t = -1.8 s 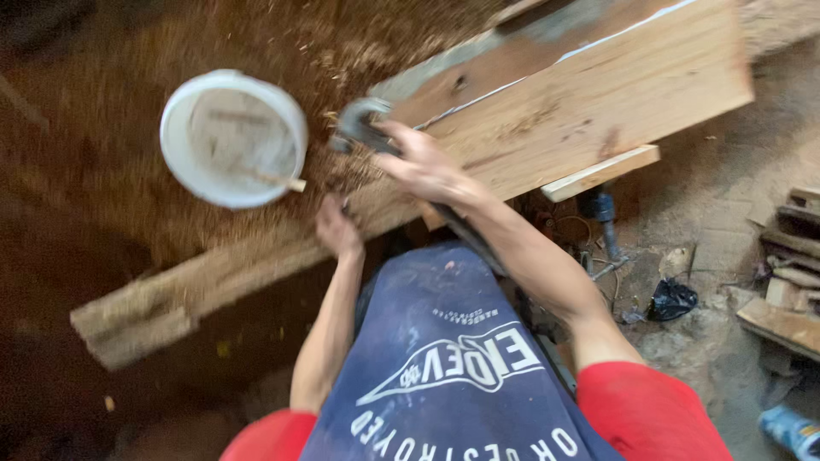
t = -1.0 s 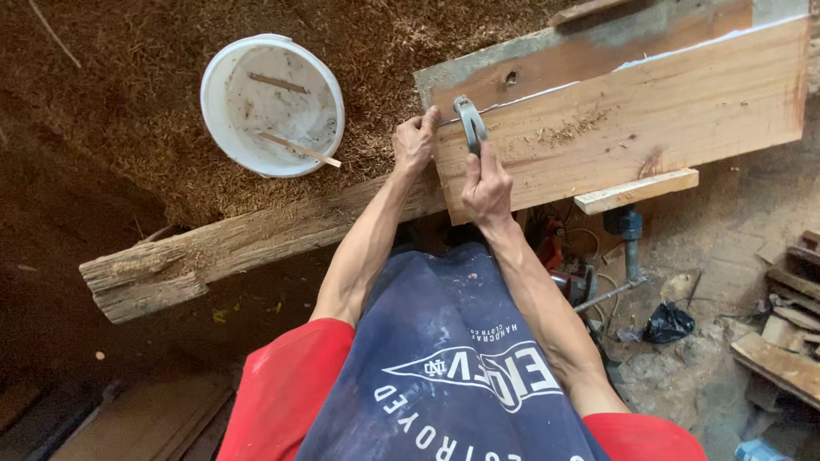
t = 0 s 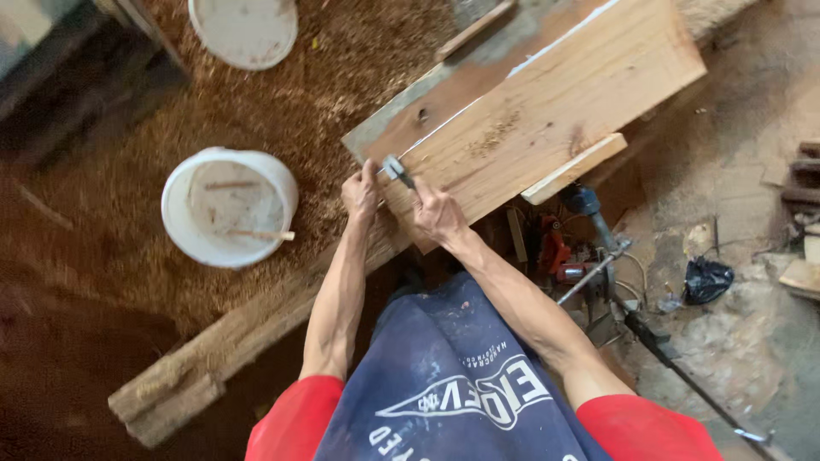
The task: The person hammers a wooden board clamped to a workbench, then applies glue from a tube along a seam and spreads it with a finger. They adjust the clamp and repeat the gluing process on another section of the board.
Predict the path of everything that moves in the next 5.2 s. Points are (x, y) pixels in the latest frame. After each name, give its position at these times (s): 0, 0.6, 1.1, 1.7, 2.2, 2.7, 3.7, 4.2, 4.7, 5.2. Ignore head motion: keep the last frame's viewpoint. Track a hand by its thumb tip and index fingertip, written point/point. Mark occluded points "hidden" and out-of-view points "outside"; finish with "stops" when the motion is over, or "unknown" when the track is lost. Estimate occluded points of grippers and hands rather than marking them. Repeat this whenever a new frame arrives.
claw hammer with dark metal handle: (415, 190) (564, 224) (781, 305) outside outside outside (780, 14) (752, 29) (795, 18) outside
left hand: (370, 162)/(375, 176) (431, 172)/(401, 167) (570, 158)/(549, 147) (580, 158)/(559, 160) (603, 189)/(584, 200) outside (721, 53)/(714, 51) (718, 51)/(710, 50) (716, 57)/(706, 49) (745, 52)/(740, 41)
right hand: (412, 190)/(413, 174) (557, 225)/(554, 207) (770, 300)/(759, 279) outside/(809, 226) outside outside/(816, 23) (770, 21)/(762, 19) (741, 38)/(729, 39) (795, 17)/(768, 23) outside

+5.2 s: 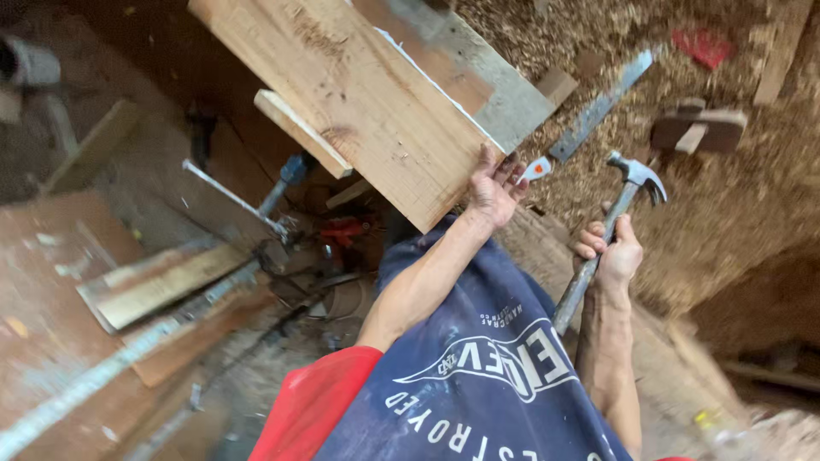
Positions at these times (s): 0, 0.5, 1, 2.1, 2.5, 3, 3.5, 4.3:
claw hammer with dark metal handle: (605, 233) (585, 263) (569, 242) (576, 284) (504, 245) (534, 236) (508, 147) (511, 131)
left hand: (483, 149)/(507, 155) (504, 196)/(516, 205) (417, 108)/(407, 94) (419, 116)/(406, 92) (413, 114)/(400, 89) (411, 126)/(399, 111) (507, 162)/(531, 152) (507, 163)/(530, 162)
right hand: (629, 215)/(608, 205) (624, 252)/(607, 232) (590, 226)/(575, 209) (613, 274)/(592, 252) (535, 232)/(518, 222) (551, 213)/(537, 202) (509, 157)/(501, 117) (520, 130)/(504, 120)

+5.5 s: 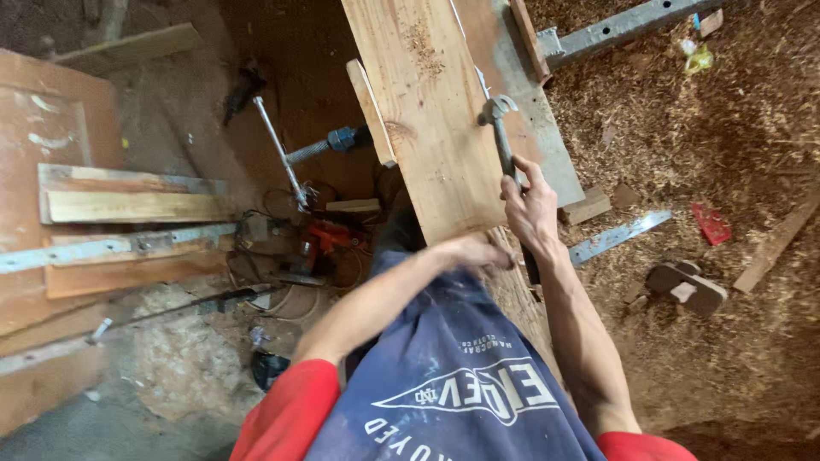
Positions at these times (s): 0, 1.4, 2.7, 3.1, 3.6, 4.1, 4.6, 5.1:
claw hammer with dark metal handle: (511, 179) outside outside (509, 146) (554, 255) (501, 237) (512, 221) (512, 221)
left hand: (510, 260)/(506, 262) outside outside outside (409, 102)/(391, 60) (392, 142)/(372, 101) (394, 151)/(379, 105) (328, 69)/(327, 34)
right hand: (508, 178)/(516, 157) outside (421, 29)/(436, 5) (491, 176)/(513, 170) (538, 267)/(555, 262) (475, 252)/(486, 240) (424, 255)/(433, 245) (355, 196)/(363, 194)

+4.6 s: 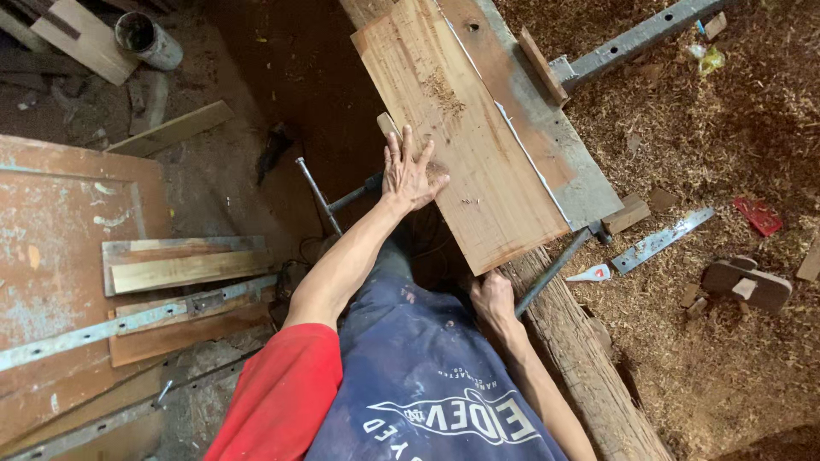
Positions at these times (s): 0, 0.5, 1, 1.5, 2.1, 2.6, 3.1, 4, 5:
metal screw handle of the bar clamp: (323, 202) (323, 202) (375, 172) (391, 175) (394, 179) (387, 181) (392, 170) (374, 163) (368, 143)
left hand: (446, 180)/(429, 139) (392, 109)/(388, 79) (353, 111)/(347, 117) (374, 126)/(372, 143) (396, 148)/(383, 149) (401, 147)/(384, 149) (404, 135)/(387, 148) (391, 138)/(384, 150) (375, 123)/(365, 123)
right hand: (476, 280)/(484, 270) (406, 225)/(413, 224) (382, 154)/(383, 169) (409, 165)/(408, 179) (428, 165)/(421, 178) (404, 144)/(402, 146) (373, 145)/(384, 149) (308, 86)/(312, 75) (371, 135)/(365, 136)

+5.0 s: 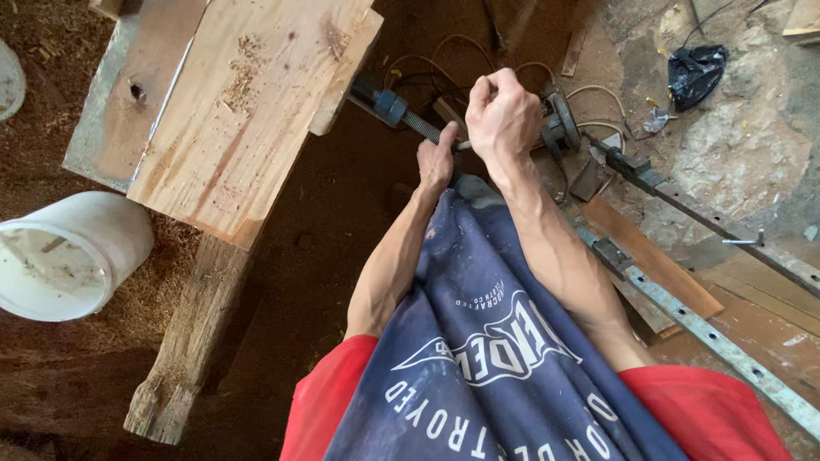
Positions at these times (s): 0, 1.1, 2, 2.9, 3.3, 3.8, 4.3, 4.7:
metal screw handle of the bar clamp: (466, 143) (500, 96) (482, 122) (412, 192) (425, 196) (429, 181) (451, 177) (477, 148)
left hand: (453, 125)/(456, 144) (476, 114)/(483, 109) (462, 103)/(476, 125) (408, 121)/(428, 147) (412, 115)/(430, 140) (419, 119)/(432, 146) (430, 130)/(441, 152) (424, 141)/(439, 156)
right hand: (483, 77)/(486, 88) (488, 45)/(497, 57) (472, 72)/(476, 66) (402, 238)/(395, 238) (394, 247)/(382, 252) (427, 197)/(419, 192) (469, 154)/(457, 156) (528, 82)/(515, 72)

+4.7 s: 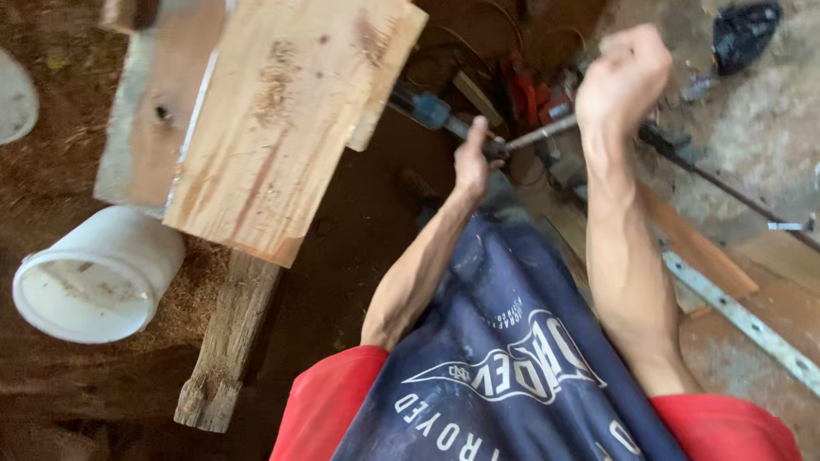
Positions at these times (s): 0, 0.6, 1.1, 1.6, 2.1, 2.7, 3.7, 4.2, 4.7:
metal screw handle of the bar clamp: (545, 132) (544, 113) (552, 80) (558, 78) (555, 88) (536, 102) (505, 155) (515, 171) (525, 172)
left hand: (479, 122)/(493, 137) (478, 132)/(497, 151) (489, 112)/(501, 131) (480, 93)/(531, 85) (476, 107)/(511, 120) (466, 120)/(524, 99) (495, 138)/(514, 118) (519, 144)/(512, 137) (535, 145)/(521, 139)
right hand: (623, 57)/(609, 46) (609, 4)/(603, 12) outside outside (557, 18)/(570, 28) (523, 36)/(525, 42) (501, 84)/(504, 91) (492, 111)/(494, 118) (482, 128)/(494, 135)

